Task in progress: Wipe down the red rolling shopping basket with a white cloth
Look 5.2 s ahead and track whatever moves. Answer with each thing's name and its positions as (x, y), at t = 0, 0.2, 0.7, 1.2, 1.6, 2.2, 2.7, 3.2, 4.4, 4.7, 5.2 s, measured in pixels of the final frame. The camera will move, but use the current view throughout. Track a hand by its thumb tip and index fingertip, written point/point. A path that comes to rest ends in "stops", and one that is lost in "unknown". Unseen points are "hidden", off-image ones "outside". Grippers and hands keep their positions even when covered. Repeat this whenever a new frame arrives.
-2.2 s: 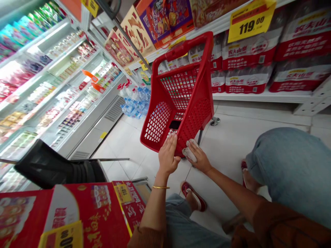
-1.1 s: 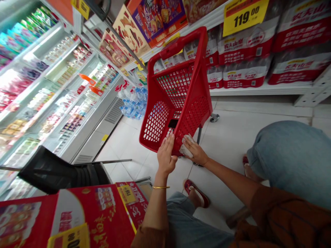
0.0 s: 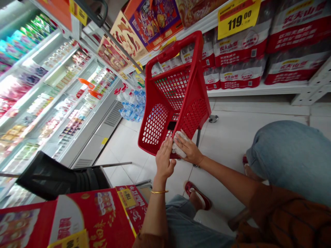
red rolling shopping basket: (176, 102) (176, 102) (178, 100) (177, 99) (177, 100) (176, 100) (175, 100) (171, 102) (162, 112) (160, 118) (160, 117)
white cloth: (179, 145) (179, 145) (182, 148) (175, 145) (173, 143) (179, 145) (179, 143) (171, 138) (164, 135) (161, 141) (165, 135)
left hand: (176, 161)/(172, 138) (175, 161)/(172, 138) (169, 158)/(167, 138) stops
right hand: (177, 152)/(176, 141) (178, 151)/(175, 141) (181, 152)/(176, 145) (176, 151)/(169, 144) (170, 154)/(165, 141) (180, 149)/(174, 143) (179, 151)/(173, 142) (174, 141)/(164, 138) (167, 138)/(159, 135) (161, 143)/(155, 140) (168, 137)/(159, 136)

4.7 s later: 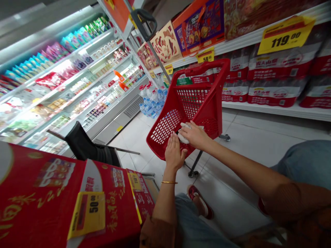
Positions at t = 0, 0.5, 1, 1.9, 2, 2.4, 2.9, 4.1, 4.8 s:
red rolling shopping basket: (190, 112) (190, 112) (190, 112) (189, 112) (188, 111) (189, 110) (189, 111) (182, 118) (183, 118)
white cloth: (185, 134) (189, 130) (196, 118) (187, 131) (187, 131) (195, 117) (198, 111) (199, 109) (185, 135)
left hand: (187, 149)/(177, 134) (189, 151)/(182, 136) (188, 150)/(182, 136) (188, 152)/(181, 138) (188, 151)/(182, 138) (189, 151)/(183, 137) (190, 150)/(183, 137) (195, 152)/(185, 136) (193, 154)/(182, 138)
right hand: (185, 135)/(178, 132) (191, 132)/(183, 129) (197, 124)/(189, 118) (184, 137)/(180, 131) (184, 137)/(180, 132) (193, 121)/(189, 117) (195, 118)/(191, 114) (197, 112)/(196, 109) (182, 140)/(179, 135)

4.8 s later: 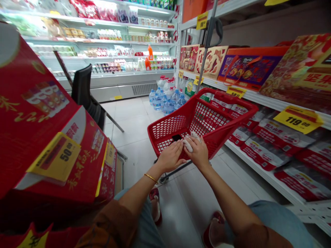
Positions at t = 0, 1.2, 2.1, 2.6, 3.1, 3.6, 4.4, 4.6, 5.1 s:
white cloth: (189, 143) (220, 123) (195, 137) (217, 126) (218, 128) (220, 130) (208, 138) (215, 134) (225, 128)
left hand: (188, 162)/(184, 143) (184, 156)/(184, 140) (183, 158)/(182, 142) (183, 160)/(182, 144) (180, 161)/(181, 144) (195, 164)/(190, 145) (200, 163)/(193, 145) (200, 163)/(194, 145) (198, 160)/(195, 142)
right hand: (184, 145)/(183, 139) (216, 125)/(214, 122) (191, 139)/(190, 135) (213, 128)/(213, 126) (214, 129)/(215, 127) (215, 132)/(216, 132) (205, 141)/(203, 136) (211, 137)/(210, 132) (222, 131)/(221, 126)

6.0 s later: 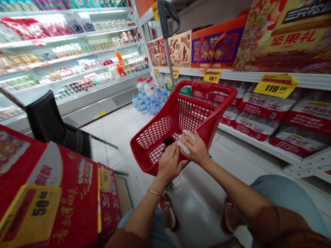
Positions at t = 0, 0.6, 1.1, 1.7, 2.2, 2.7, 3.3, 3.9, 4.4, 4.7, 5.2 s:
white cloth: (185, 143) (193, 130) (195, 125) (193, 126) (188, 133) (204, 120) (189, 133) (201, 120) (197, 114) (181, 127) (192, 122)
left hand: (186, 161)/(180, 145) (183, 158)/(179, 142) (176, 154)/(175, 140) (191, 149)/(182, 133) (187, 150)/(182, 136) (190, 151)/(186, 135) (188, 153)/(184, 137) (189, 150)/(185, 135) (180, 138)/(179, 129) stops
right hand: (180, 148)/(176, 141) (191, 136)/(188, 130) (192, 129)/(191, 125) (189, 129)/(191, 128) (184, 139)/(182, 132) (200, 124)/(199, 117) (183, 139)/(183, 132) (199, 125)/(197, 119) (194, 119)/(194, 113) (179, 132)/(176, 126) (192, 125)/(186, 121)

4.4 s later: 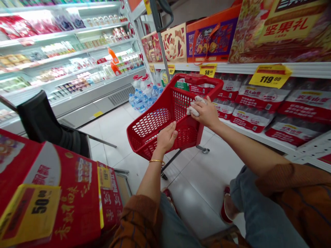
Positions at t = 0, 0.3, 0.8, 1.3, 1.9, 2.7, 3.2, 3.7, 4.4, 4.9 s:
red rolling shopping basket: (174, 118) (175, 116) (178, 115) (177, 114) (179, 114) (185, 112) (189, 109) (187, 110) (192, 111) (195, 110)
white cloth: (194, 107) (178, 121) (189, 115) (199, 107) (183, 123) (190, 124) (190, 126) (187, 133) (192, 128) (195, 126)
left hand: (177, 132)/(177, 123) (174, 130)/(174, 123) (176, 131)/(177, 124) (175, 130)/(176, 123) (175, 131)/(177, 124) (190, 133)/(185, 119) (190, 131)/(185, 117) (188, 132)/(182, 117) (184, 131)/(192, 123) (185, 137)/(197, 126)
right hand: (191, 113)/(190, 107) (177, 126)/(173, 120) (188, 119)/(183, 115) (196, 111)/(194, 107) (185, 125)/(178, 121) (187, 127)/(187, 118) (187, 129)/(187, 121) (186, 136)/(185, 129) (187, 132)/(193, 124) (189, 127)/(194, 119)

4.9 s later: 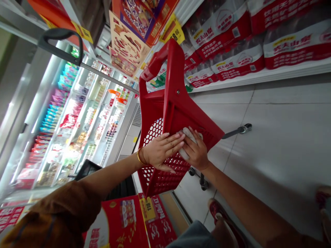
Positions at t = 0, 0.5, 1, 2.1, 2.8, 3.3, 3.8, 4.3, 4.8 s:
red rolling shopping basket: (173, 121) (175, 123) (174, 127) (174, 126) (177, 125) (177, 125) (178, 124) stops
white cloth: (186, 143) (191, 147) (195, 147) (196, 146) (185, 147) (189, 154) (202, 151) (192, 138) (202, 144)
left hand: (175, 173)/(186, 145) (176, 171)/(185, 146) (175, 171)/(183, 146) (175, 172)/(182, 144) (176, 178)/(181, 147) (178, 178)/(186, 146) (180, 175)/(188, 145) (183, 174)/(189, 141) (182, 174)/(188, 141)
right hand: (180, 148)/(175, 138) (192, 152)/(185, 146) (194, 152)/(192, 142) (197, 149)/(190, 145) (178, 155)/(170, 148) (188, 158)/(180, 154) (201, 156)/(194, 151) (184, 146)/(179, 136) (200, 150)/(196, 142)

